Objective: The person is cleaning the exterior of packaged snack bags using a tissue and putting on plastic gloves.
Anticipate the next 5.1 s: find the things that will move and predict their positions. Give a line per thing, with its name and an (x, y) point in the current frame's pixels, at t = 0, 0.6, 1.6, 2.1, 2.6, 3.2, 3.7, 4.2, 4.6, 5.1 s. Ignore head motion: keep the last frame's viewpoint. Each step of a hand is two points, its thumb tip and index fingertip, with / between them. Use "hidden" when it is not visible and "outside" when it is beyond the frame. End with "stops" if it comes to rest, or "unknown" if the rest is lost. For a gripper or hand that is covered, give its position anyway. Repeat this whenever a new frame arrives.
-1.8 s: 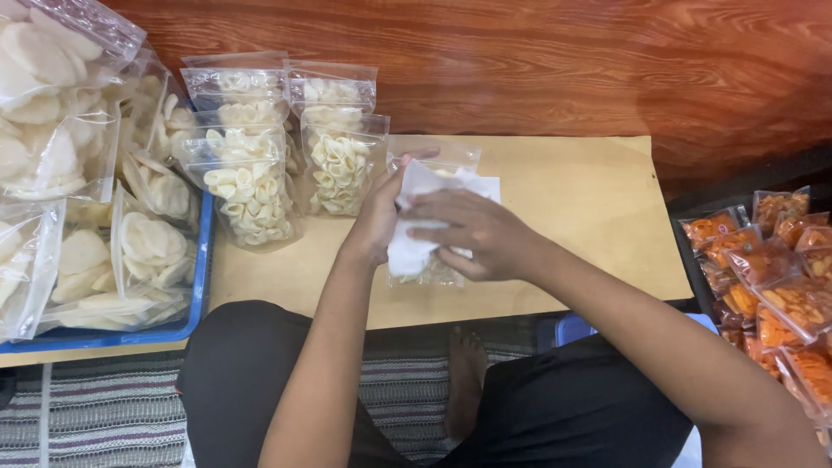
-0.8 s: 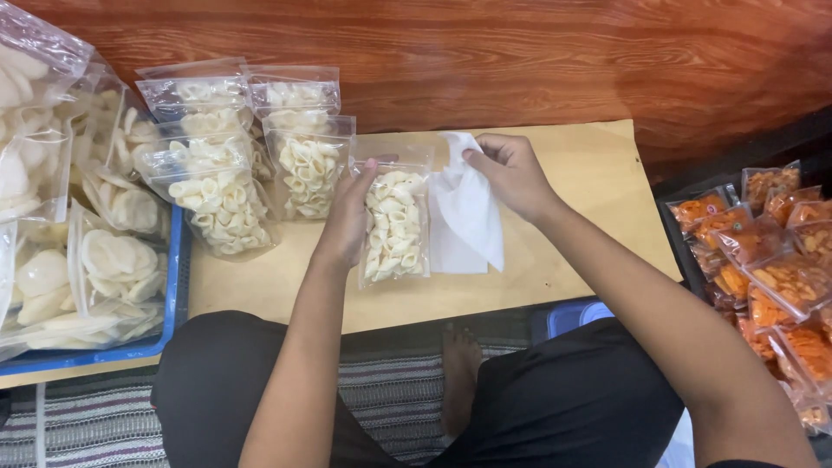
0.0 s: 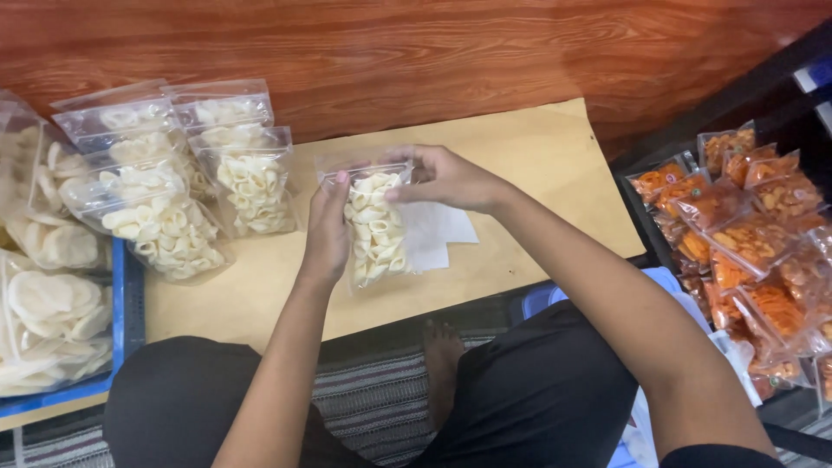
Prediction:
clear bag of tube-shaped snacks: (374, 224) (531, 121) (597, 93) (592, 90) (600, 83) (597, 83) stops
clear bag of tube-shaped snacks: (254, 186) (254, 186) (254, 186) (254, 186) (254, 186) (254, 186) (254, 186) (254, 186) (254, 186) (252, 166)
right hand: (391, 191)/(381, 167) (520, 137)/(525, 99) (546, 124)/(613, 73) (541, 122)/(606, 77) (533, 134)/(598, 86) (529, 136)/(592, 92) (534, 151)/(600, 105) (453, 134)/(454, 119) (282, 136)/(299, 100) (298, 117)/(296, 118)

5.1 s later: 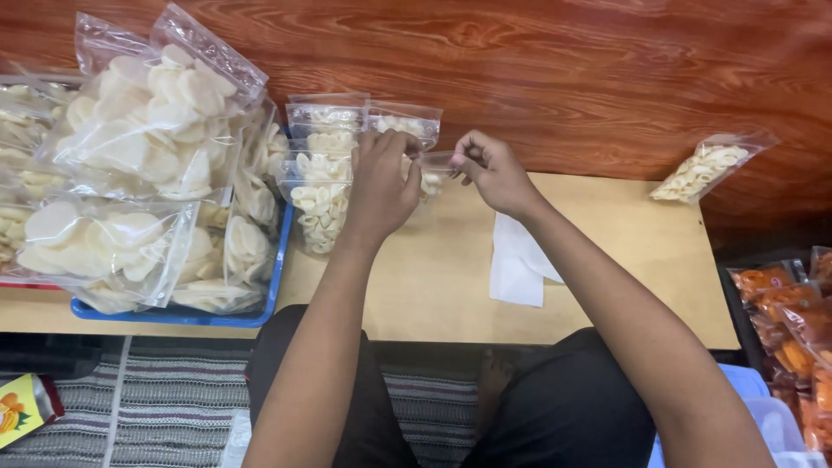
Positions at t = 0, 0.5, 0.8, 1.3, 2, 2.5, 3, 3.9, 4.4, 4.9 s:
clear bag of tube-shaped snacks: (421, 189) (491, 222) (486, 229) (487, 225) (512, 238) (503, 241) (487, 247) (480, 233) (478, 239) (479, 217)
crumpled white tissue: (526, 244) (526, 244) (526, 244) (556, 202) (530, 176) (514, 181) (496, 189) (472, 211) (475, 204) (462, 243)
left hand: (419, 167)/(421, 147) (504, 236)/(497, 195) (505, 219)/(495, 205) (482, 180)/(485, 185) (505, 195)/(519, 203) (487, 193)/(507, 200) (471, 211)/(489, 195) (447, 184)/(477, 188) (444, 178)/(480, 189) (441, 180)/(478, 189)
right hand: (457, 158)/(456, 159) (535, 166)/(532, 168) (563, 171)/(557, 184) (564, 209)/(567, 183) (530, 192)/(529, 176) (514, 198)/(511, 188) (499, 206)/(493, 199) (477, 234)/(472, 227) (476, 234)/(471, 226) (470, 265)/(470, 263)

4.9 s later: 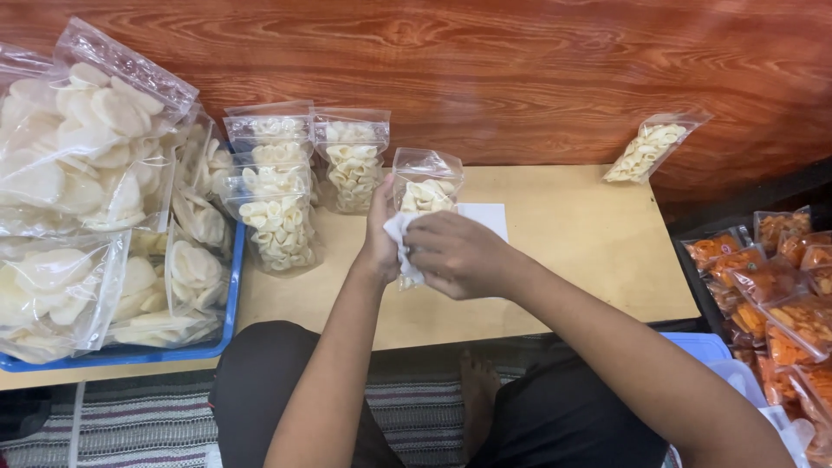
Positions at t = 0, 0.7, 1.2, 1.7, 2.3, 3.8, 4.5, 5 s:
clear bag of tube-shaped snacks: (425, 211) (430, 223) (428, 226) (427, 240) (433, 237) (409, 212) (414, 211) (396, 195)
crumpled white tissue: (404, 241) (455, 173) (449, 173) (430, 182) (440, 168) (427, 204) (399, 203) (415, 231)
left hand: (382, 177)/(422, 183) (401, 169)/(422, 167) (409, 176)/(422, 173) (410, 184)/(427, 182) (409, 173)/(441, 182) (359, 155)/(389, 169) (364, 165)/(422, 172) (334, 156)/(384, 157)
right hand: (417, 261)/(417, 260) (453, 193)/(453, 186) (445, 191)/(442, 184) (432, 195)/(429, 188) (449, 191)/(438, 184) (440, 221)/(428, 209) (413, 237)/(395, 220) (442, 242)/(429, 247)

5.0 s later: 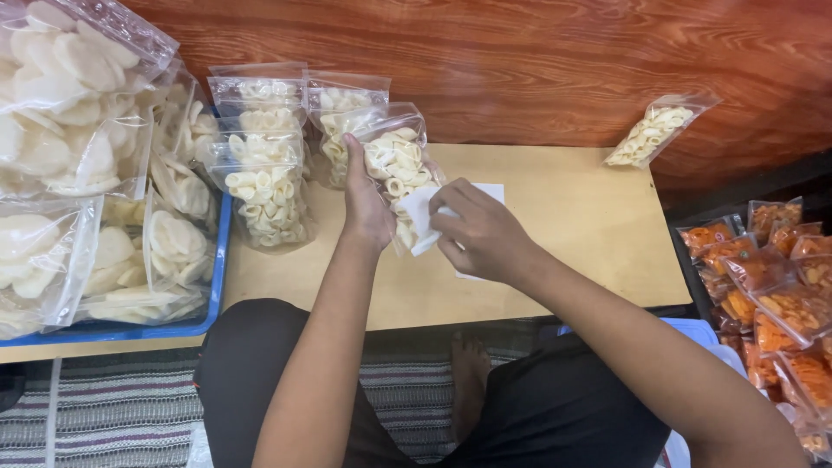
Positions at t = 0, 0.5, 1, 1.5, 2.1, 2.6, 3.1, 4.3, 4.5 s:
clear bag of tube-shaped snacks: (400, 174) (435, 220) (438, 226) (443, 217) (457, 195) (451, 220) (447, 230) stops
crumpled white tissue: (421, 213) (439, 165) (452, 155) (496, 163) (508, 151) (469, 160) (445, 183) (463, 174) (474, 174)
left hand: (338, 130)/(389, 134) (408, 161)/(435, 171) (427, 144)/(441, 168) (432, 138)/(450, 171) (471, 190)/(421, 144) (443, 228)/(455, 175) (443, 216)/(457, 206) (437, 224)/(444, 196) (435, 174)/(462, 184)
right hand: (448, 225)/(435, 230) (445, 206)/(435, 176) (455, 197)/(450, 177) (482, 173)/(489, 150) (488, 172)/(496, 148) (465, 173)/(465, 162) (453, 190)/(453, 178) (466, 187)/(467, 180) (476, 185)/(476, 177)

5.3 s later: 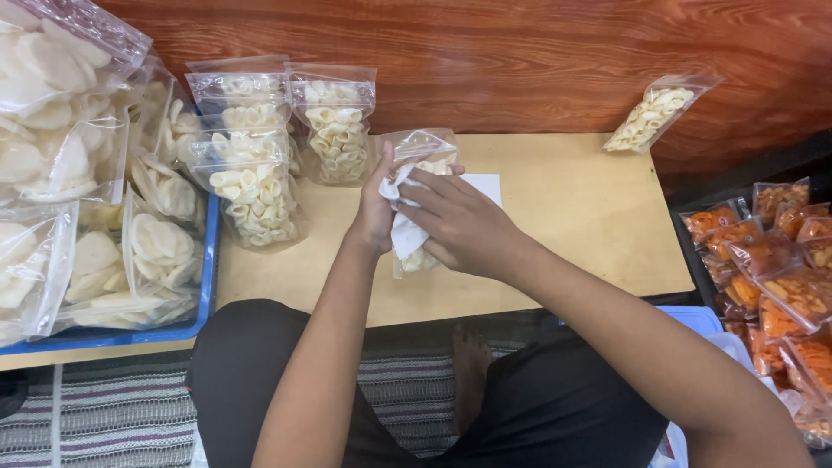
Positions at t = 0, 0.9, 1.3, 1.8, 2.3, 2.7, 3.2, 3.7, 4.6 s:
clear bag of tube-shaped snacks: (421, 202) (426, 220) (426, 219) (422, 215) (418, 209) (415, 209) (413, 207) (410, 194) (430, 204)
crumpled white tissue: (404, 211) (419, 175) (418, 184) (419, 181) (425, 164) (425, 157) (432, 155) (422, 194) (465, 167)
left hand: (377, 142)/(427, 153) (396, 143)/(433, 156) (387, 145)/(426, 153) (376, 140)/(430, 153) (385, 143)/(423, 154) (390, 142)/(409, 156) (388, 137)/(418, 146) (374, 134)/(417, 144) (430, 169)/(427, 153)
right hand: (431, 231)/(405, 207) (450, 193)/(420, 165) (442, 210)/(416, 181) (436, 213)/(417, 181) (442, 206)/(423, 165) (425, 207)/(422, 161) (423, 210)/(428, 162) (437, 223)/(422, 195) (449, 181)/(466, 139)

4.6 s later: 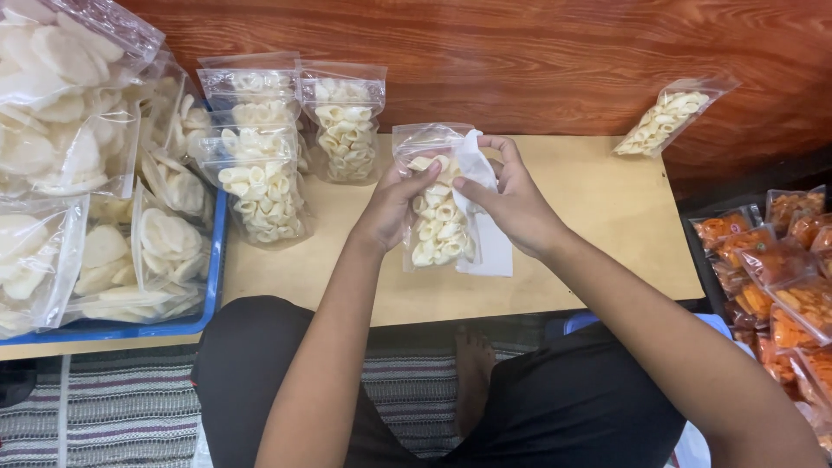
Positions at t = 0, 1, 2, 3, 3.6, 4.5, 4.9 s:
clear bag of tube-shaped snacks: (437, 205) (446, 179) (433, 164) (426, 158) (426, 164) (435, 175) (444, 186)
crumpled white tissue: (473, 169) (495, 149) (426, 228) (438, 196) (450, 169) (466, 163) (474, 159)
left hand: (438, 171)/(434, 154) (434, 163)/(431, 143) (419, 155)/(410, 134) (428, 152)/(428, 149) (422, 150)/(429, 151) (432, 155)/(437, 165) (452, 176)/(452, 187)
right hand: (457, 182)/(475, 140) (478, 162)/(487, 140) (446, 234)/(424, 226) (449, 212)/(437, 193) (460, 197)/(449, 179) (471, 184)/(462, 158) (479, 176)/(468, 152)

